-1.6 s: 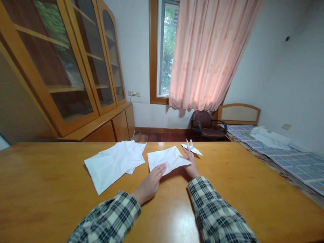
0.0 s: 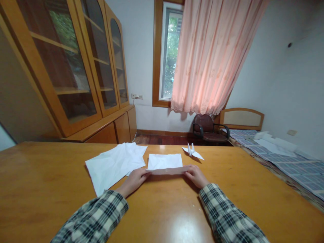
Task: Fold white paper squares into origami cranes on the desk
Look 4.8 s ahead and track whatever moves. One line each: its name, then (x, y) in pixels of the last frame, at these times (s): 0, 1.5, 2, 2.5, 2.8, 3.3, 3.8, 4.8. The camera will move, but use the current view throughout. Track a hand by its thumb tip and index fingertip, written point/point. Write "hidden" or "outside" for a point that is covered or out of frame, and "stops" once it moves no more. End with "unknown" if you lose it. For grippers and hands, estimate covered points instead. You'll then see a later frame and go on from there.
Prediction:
white paper square: (165, 165) (167, 171) stops
left hand: (150, 173)/(152, 175) (160, 177)/(165, 172) (164, 183)/(166, 173) (165, 183)/(166, 172) (163, 178)/(165, 170) (162, 176)/(165, 167) (162, 176)/(165, 167) (164, 178)/(162, 165)
right hand: (184, 172)/(182, 174) (182, 171)/(182, 163) (182, 171)/(180, 167) (170, 174)/(170, 165) (166, 175)/(167, 167) (164, 175)/(167, 166) (163, 176)/(168, 166) (178, 169)/(182, 168)

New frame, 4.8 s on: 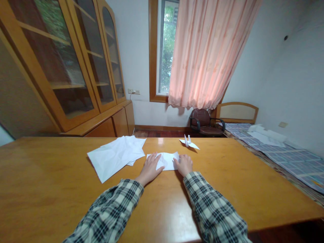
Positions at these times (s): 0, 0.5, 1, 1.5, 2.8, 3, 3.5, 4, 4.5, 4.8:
white paper square: (164, 161) (164, 160) (166, 154) (161, 150) (160, 154) (161, 155) (160, 156) (159, 156) stops
left hand: (163, 167)/(160, 156) (162, 166)/(160, 155) (165, 166)/(166, 159) (160, 156)/(162, 157) (160, 158)/(161, 156) (156, 155)/(159, 155) (153, 153)/(155, 152) unknown
right hand: (175, 159)/(179, 158) (178, 156)/(177, 156) (181, 152)/(180, 153) (174, 153)/(174, 153) (173, 155)/(174, 159) (173, 155)/(174, 159) (173, 155)/(173, 160) (175, 154)/(176, 161) stops

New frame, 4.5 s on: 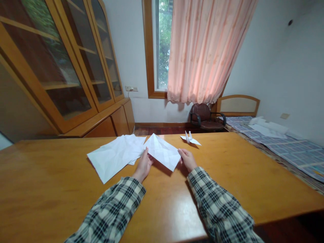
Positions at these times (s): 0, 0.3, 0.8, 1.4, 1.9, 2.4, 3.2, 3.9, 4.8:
white paper square: (162, 152) (161, 151) (156, 149) (158, 149) (157, 149) (156, 146) (158, 147) (159, 148) (162, 150)
left hand: (148, 149)/(153, 147) (160, 154)/(160, 153) (155, 152)/(156, 150) (158, 153)/(158, 151) (159, 155)/(158, 152) (160, 156)/(161, 153) (161, 154)/(164, 158) (161, 155)/(163, 157) (164, 159)/(165, 164)
right hand: (178, 150)/(179, 157) (178, 150)/(177, 156) (178, 153)/(176, 144) (174, 159)/(169, 155) (175, 158)/(169, 154) (174, 154)/(173, 156) (175, 152)/(177, 153) (175, 152)/(177, 148) (168, 157)/(169, 167)

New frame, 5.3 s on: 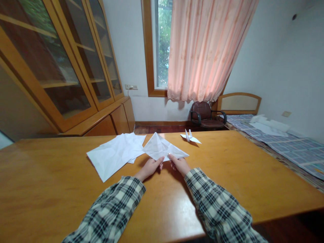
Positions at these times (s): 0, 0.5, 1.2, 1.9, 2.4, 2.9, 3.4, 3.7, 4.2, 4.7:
white paper square: (163, 148) (164, 147) (161, 150) (161, 149) (160, 149) (159, 147) (171, 145) (161, 151) (160, 150) (158, 150)
left hand: (163, 158)/(161, 169) (165, 158)/(162, 168) (164, 159)/(163, 168) (164, 158)/(163, 170) (163, 157)/(162, 169) (162, 155)/(161, 165) (155, 150)/(151, 149) (158, 160)/(162, 146) (157, 152)/(159, 148) (153, 149)/(157, 147)
right hand: (168, 154)/(171, 164) (168, 155)/(171, 165) (169, 153)/(170, 163) (171, 152)/(172, 162) (177, 148)/(178, 159) (181, 145)/(180, 156) (186, 143)/(183, 152) (176, 148)/(175, 157) (178, 147)/(173, 156) (175, 150)/(176, 154)

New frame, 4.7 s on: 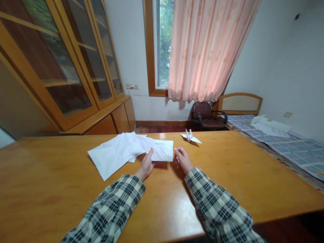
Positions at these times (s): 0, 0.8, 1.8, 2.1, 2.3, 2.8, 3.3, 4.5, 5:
white paper square: (158, 149) (162, 152) (162, 152) (162, 151) (162, 150) (162, 149) (162, 148) (167, 150) (167, 148)
left hand: (153, 149)/(158, 147) (158, 153)/(161, 150) (161, 157)/(162, 154) (164, 160)/(164, 158) (164, 160)/(164, 158) (165, 158)/(169, 156) (161, 152)/(168, 154) (166, 157)/(169, 163) (165, 156)/(164, 161)
right hand: (175, 149)/(176, 154) (174, 154)/(176, 143) (176, 155)/(173, 154) (177, 153)/(175, 152) (177, 152)/(175, 151) (177, 149)/(180, 152) (177, 150)/(181, 150) (167, 157)/(171, 169) (171, 152)/(174, 163)

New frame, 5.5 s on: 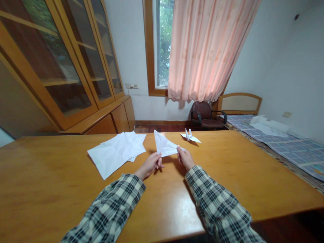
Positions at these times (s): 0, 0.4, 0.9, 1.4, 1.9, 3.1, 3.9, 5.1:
white paper square: (164, 145) (164, 144) (163, 143) (161, 145) (167, 155) (168, 158) (171, 158) (169, 154)
left hand: (163, 153)/(160, 159) (162, 152)/(160, 158) (160, 151)/(161, 154) (153, 148)/(154, 149) (160, 152)/(161, 155) (161, 153)/(162, 153) (165, 157)/(163, 149) (163, 159)/(164, 147)
right hand: (177, 146)/(179, 157) (182, 144)/(178, 155) (181, 145)/(179, 154) (171, 154)/(173, 163) (175, 149)/(173, 155) (170, 156)/(169, 156) (170, 159)/(166, 155) (169, 159)/(164, 157)

